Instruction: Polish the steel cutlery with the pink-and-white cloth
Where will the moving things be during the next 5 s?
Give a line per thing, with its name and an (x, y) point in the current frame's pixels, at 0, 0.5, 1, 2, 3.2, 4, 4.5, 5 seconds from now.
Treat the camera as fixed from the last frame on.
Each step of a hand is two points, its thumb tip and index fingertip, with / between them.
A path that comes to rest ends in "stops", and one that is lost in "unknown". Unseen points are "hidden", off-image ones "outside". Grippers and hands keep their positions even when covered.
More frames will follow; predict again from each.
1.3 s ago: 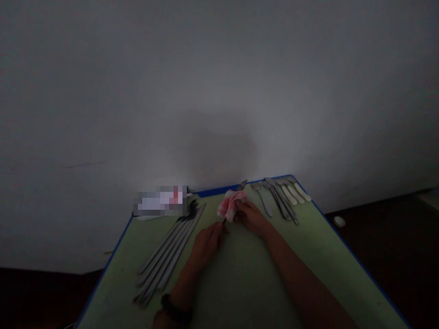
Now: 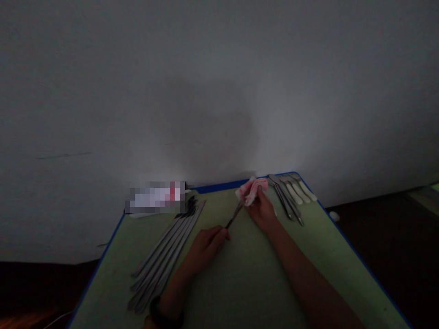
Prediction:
steel table knife: (233, 218) (230, 214) (234, 220) (233, 210) (235, 214) (234, 209) (239, 205) (234, 196)
pink-and-white cloth: (251, 190) (238, 199) (250, 193) (238, 201) (255, 191) (238, 201) (241, 198) (224, 213)
left hand: (227, 231)/(228, 244) (224, 225)/(225, 241) (227, 231)/(231, 240) (225, 227)/(227, 229) (224, 226)/(229, 233) (226, 232)/(231, 234) (225, 230)/(229, 242) (223, 228)/(223, 239)
right hand: (257, 186)/(251, 186) (244, 197)/(239, 201) (258, 186)/(250, 186) (244, 203)/(241, 205) (257, 188)/(252, 190) (242, 197)/(239, 197) (243, 195)/(241, 198) (225, 209)/(224, 209)

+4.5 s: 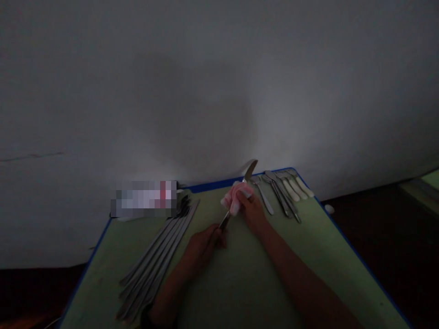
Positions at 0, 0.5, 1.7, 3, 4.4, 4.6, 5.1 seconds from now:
steel table knife: (234, 204) (228, 194) (229, 196) (234, 219) (225, 212) (225, 211) (230, 210)
pink-and-white cloth: (236, 196) (219, 212) (218, 213) (256, 188) (237, 197) (225, 209) (240, 194)
left hand: (220, 231)/(224, 243) (217, 228)/(217, 240) (216, 230)/(215, 244) (224, 236)/(221, 245) (216, 228)/(216, 223) (216, 228)/(215, 221) (218, 230)/(221, 215)
right hand: (238, 193)/(236, 197) (219, 209)/(218, 208) (219, 210)/(218, 212) (263, 183)/(253, 187) (239, 196)/(236, 202) (228, 207)/(227, 212) (246, 188)/(244, 190)

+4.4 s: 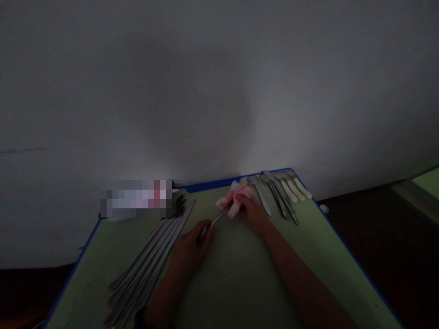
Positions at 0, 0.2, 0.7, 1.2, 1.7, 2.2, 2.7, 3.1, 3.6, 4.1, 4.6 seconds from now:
pink-and-white cloth: (235, 197) (222, 210) (238, 194) (234, 197) (236, 197) (233, 198) (230, 200) (248, 193) (244, 194) stops
left hand: (213, 230)/(212, 224) (213, 229)/(211, 222) (215, 231)/(218, 216) (215, 231)/(217, 218) (214, 232)/(216, 219) (214, 232)/(216, 218) (214, 229)/(215, 217) (217, 235)/(222, 233) (219, 236)/(221, 241) (220, 239)/(224, 236) (223, 245)/(227, 252)
right hand: (237, 196)/(234, 203) (225, 208)/(224, 213) (244, 189)/(242, 191) (240, 192)/(233, 199) (242, 191)/(236, 195) unknown

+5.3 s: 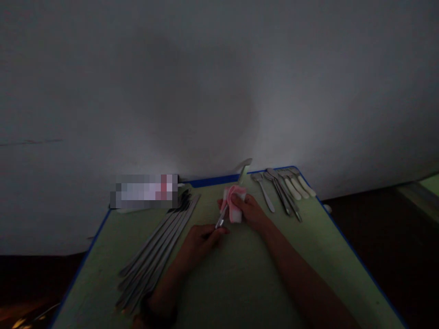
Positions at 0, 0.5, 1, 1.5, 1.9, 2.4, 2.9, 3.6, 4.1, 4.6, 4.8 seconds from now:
steel table knife: (230, 201) (230, 200) (232, 197) (232, 197) (232, 197) (232, 193) (238, 190) (233, 192) stops
pink-and-white cloth: (233, 202) (233, 203) (232, 204) (231, 207) (231, 209) (227, 212) (225, 211) (223, 208) (224, 210) (229, 203) (225, 208)
left hand: (225, 230)/(223, 244) (224, 228)/(220, 242) (222, 224)/(218, 238) (221, 223)/(219, 239) (223, 226)/(219, 242) (222, 227)/(220, 243) (220, 223)/(219, 239) (220, 221)/(219, 237) (222, 226)/(221, 237) (225, 226)/(225, 234) (222, 224)/(221, 236)
right hand: (233, 196)/(224, 202) (231, 198)/(224, 202) (230, 197)/(222, 202) (227, 203)/(220, 205) (226, 205)/(221, 205) (222, 219)/(219, 211) unknown

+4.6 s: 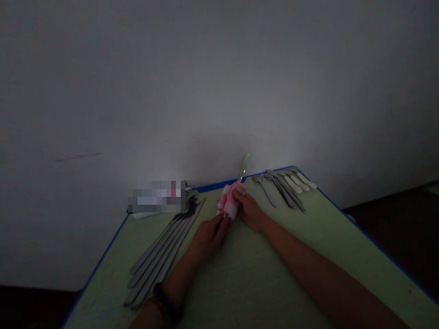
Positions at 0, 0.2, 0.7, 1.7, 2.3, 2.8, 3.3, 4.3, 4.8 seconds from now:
steel table knife: (235, 191) (235, 188) (235, 187) (233, 190) (232, 190) (234, 196) stops
left hand: (228, 219)/(230, 230) (226, 219)/(226, 232) (230, 223)/(226, 233) (231, 221)/(224, 238) (232, 221)/(224, 240) (232, 224)/(227, 236) (231, 222)/(227, 234) (229, 223)/(229, 216) (225, 220)/(227, 210)
right hand: (231, 192)/(227, 196) (226, 204)/(222, 201) (225, 205)/(220, 203) (224, 203)/(220, 205) (224, 203)/(220, 206) (231, 192)/(225, 196) (233, 189)/(227, 193) (233, 188)/(227, 192) (236, 188)/(231, 189)

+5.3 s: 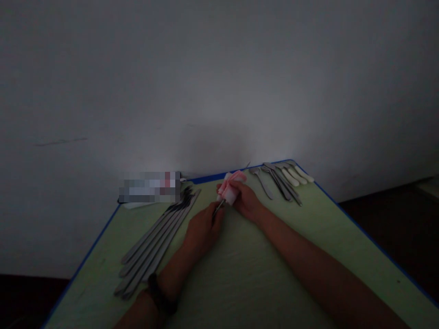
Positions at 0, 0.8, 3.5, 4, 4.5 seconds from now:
steel table knife: (230, 192) (225, 192) (230, 202) (219, 193) (231, 200)
pink-and-white cloth: (231, 186) (224, 191) (251, 169) (222, 191) (244, 175)
left hand: (222, 212)/(223, 207) (222, 211)/(221, 221) (228, 217)/(220, 235) (221, 208)/(218, 227) (228, 216)/(221, 235)
right hand: (230, 182)/(224, 184) (223, 186)/(220, 191) (257, 158)/(250, 164) (228, 181)/(224, 179) (243, 169)/(236, 178)

